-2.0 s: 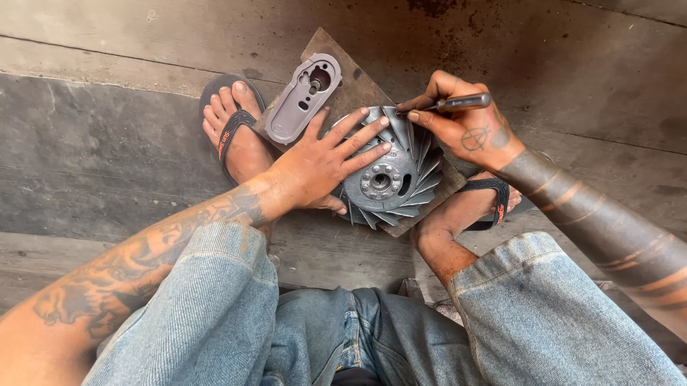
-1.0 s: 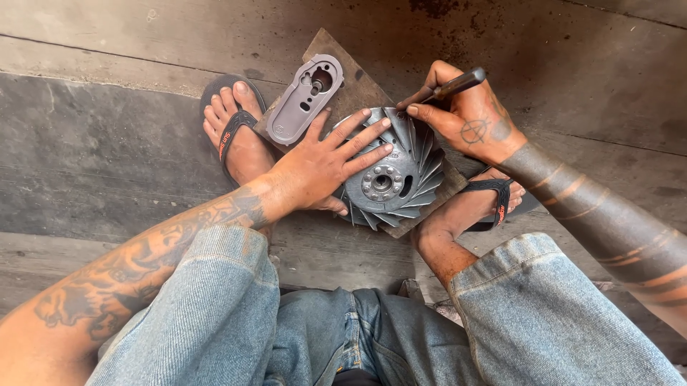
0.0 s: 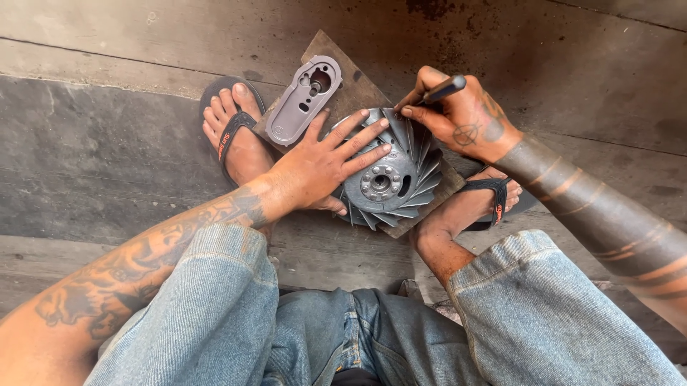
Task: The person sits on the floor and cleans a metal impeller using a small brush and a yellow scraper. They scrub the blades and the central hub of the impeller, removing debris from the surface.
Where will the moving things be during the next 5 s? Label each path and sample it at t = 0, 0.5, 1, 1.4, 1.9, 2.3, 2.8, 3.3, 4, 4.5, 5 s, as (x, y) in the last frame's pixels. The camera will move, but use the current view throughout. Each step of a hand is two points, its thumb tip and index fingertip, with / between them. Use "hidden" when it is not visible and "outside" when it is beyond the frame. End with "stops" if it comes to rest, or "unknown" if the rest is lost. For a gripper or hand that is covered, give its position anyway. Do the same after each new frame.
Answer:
black-handled screwdriver: (432, 95) (429, 100) (424, 94) (429, 90) (433, 101) (434, 103) (431, 119) (444, 115) (430, 127) (431, 122) (431, 116)
right hand: (405, 109)/(417, 109) (404, 113)/(416, 112) (399, 112)/(414, 107) (401, 110)/(415, 110) (404, 119)/(422, 115) (408, 122)/(416, 119) (403, 122)/(398, 116) (415, 125)/(416, 119) (408, 129)/(405, 121) (411, 128)/(407, 123) (405, 123)/(407, 117)

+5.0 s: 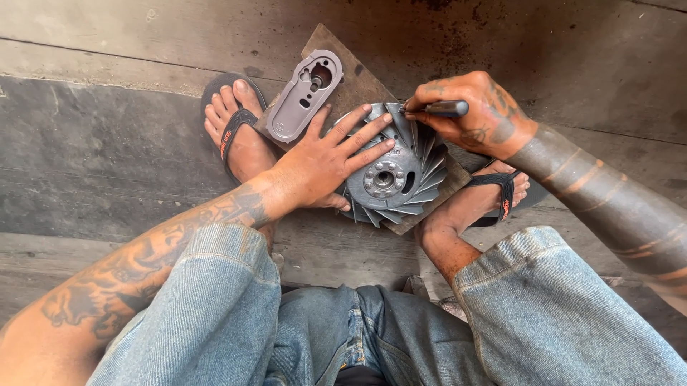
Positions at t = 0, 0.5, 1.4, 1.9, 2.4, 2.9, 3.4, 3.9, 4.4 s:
black-handled screwdriver: (436, 109) (421, 113) (432, 85) (431, 86) (424, 86) (431, 95) (422, 82) (431, 98) (429, 85)
right hand: (409, 117)/(411, 111) (411, 110)/(412, 115) (405, 100)/(420, 101) (409, 102)/(428, 102) (406, 104)/(419, 101) (407, 101)/(417, 105) (406, 101)/(419, 102) (409, 103)/(419, 108) (409, 104)/(424, 103)

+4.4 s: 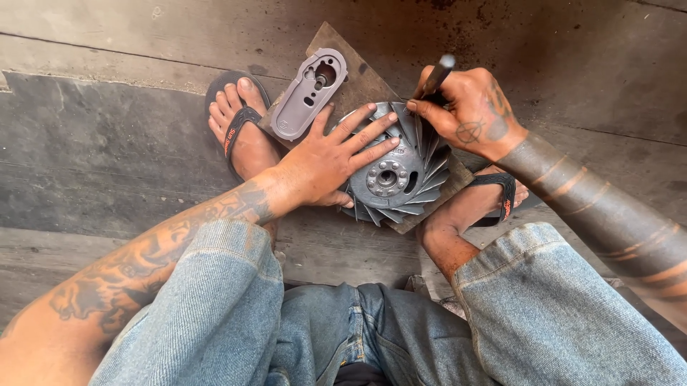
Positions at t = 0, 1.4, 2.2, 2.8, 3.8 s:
black-handled screwdriver: (432, 85) (441, 95) (462, 96) (472, 69) (541, 65)
right hand: (411, 103)/(426, 102) (415, 106)/(428, 107) (418, 99)/(423, 103) (428, 98)/(440, 94) (521, 180)/(520, 181)

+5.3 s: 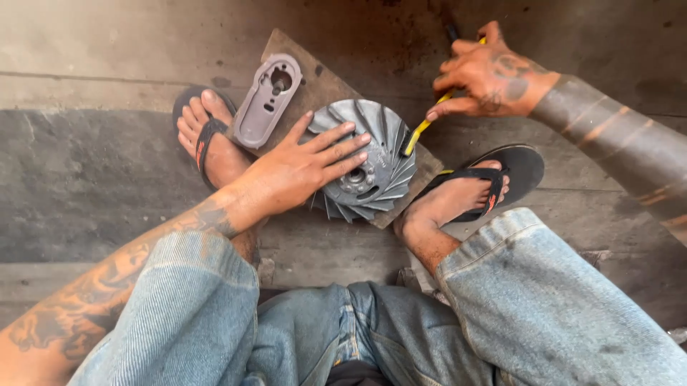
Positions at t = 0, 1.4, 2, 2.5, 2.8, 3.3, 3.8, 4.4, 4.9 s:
yellow wire brush: (440, 104) (440, 105) (488, 66) (481, 94) stops
yellow wire brush: (444, 173) (444, 173) (444, 173) (444, 173) (466, 173) (467, 149) (461, 114) (440, 95) (451, 98)
left hand: (311, 169)/(365, 155) (316, 166)/(367, 155) (318, 166)/(367, 157) (306, 177)/(367, 154) (315, 176)/(361, 153) (315, 199)/(345, 175) (337, 216)/(367, 167) (326, 210)/(367, 166) (322, 205)/(367, 165)
right hand: (435, 123)/(448, 99) (429, 133)/(441, 106) (467, 87)/(489, 67) (508, 105)/(485, 86) (464, 174)/(471, 165) (475, 165)/(473, 157) (455, 120)/(452, 111) (441, 101)/(433, 96) (448, 105)/(443, 103)

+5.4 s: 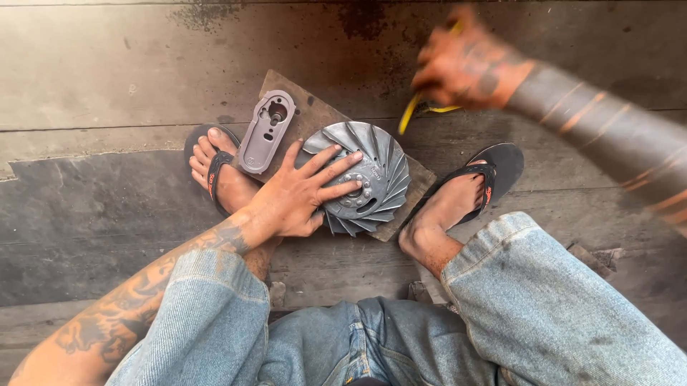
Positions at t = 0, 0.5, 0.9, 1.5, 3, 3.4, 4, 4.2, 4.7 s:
yellow wire brush: (423, 84) (400, 88) (397, 108) (410, 82) (404, 75) (394, 55) (393, 97) (409, 94) (395, 100)
left hand: (321, 219)/(361, 181) (323, 219)/(362, 181) (321, 218)/(361, 182) (319, 217)/(362, 181) (318, 209)/(363, 182) (314, 204)/(359, 182) (312, 200)/(361, 183) (305, 205)/(359, 185) (312, 186)/(359, 184)
right hand: (424, 91)/(434, 90) (409, 97)/(411, 96) (401, 112)/(410, 114) (415, 98)/(410, 99) (412, 87)/(409, 89) (395, 82)/(397, 81) (401, 107)/(398, 109) (412, 98)/(407, 103) (402, 106)/(400, 115)

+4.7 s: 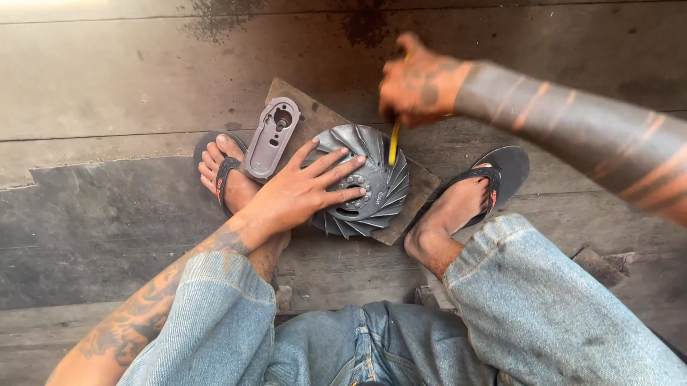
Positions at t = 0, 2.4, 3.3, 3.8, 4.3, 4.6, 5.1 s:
yellow wire brush: (399, 109) (393, 109) (388, 107) (408, 52) (389, 107) (400, 116) (405, 64)
left hand: (318, 194)/(364, 191) (330, 216)/(360, 184) (318, 220)/(363, 184) (313, 215)/(364, 186) (318, 202)/(367, 187) (321, 195)/(366, 188) (329, 191)/(364, 189)
right hand: (407, 115)/(405, 123) (403, 124)/(397, 120) (385, 66)/(393, 84) (410, 86)/(401, 77) (400, 120)/(397, 122) (404, 128)/(401, 129) (411, 84)/(407, 87)

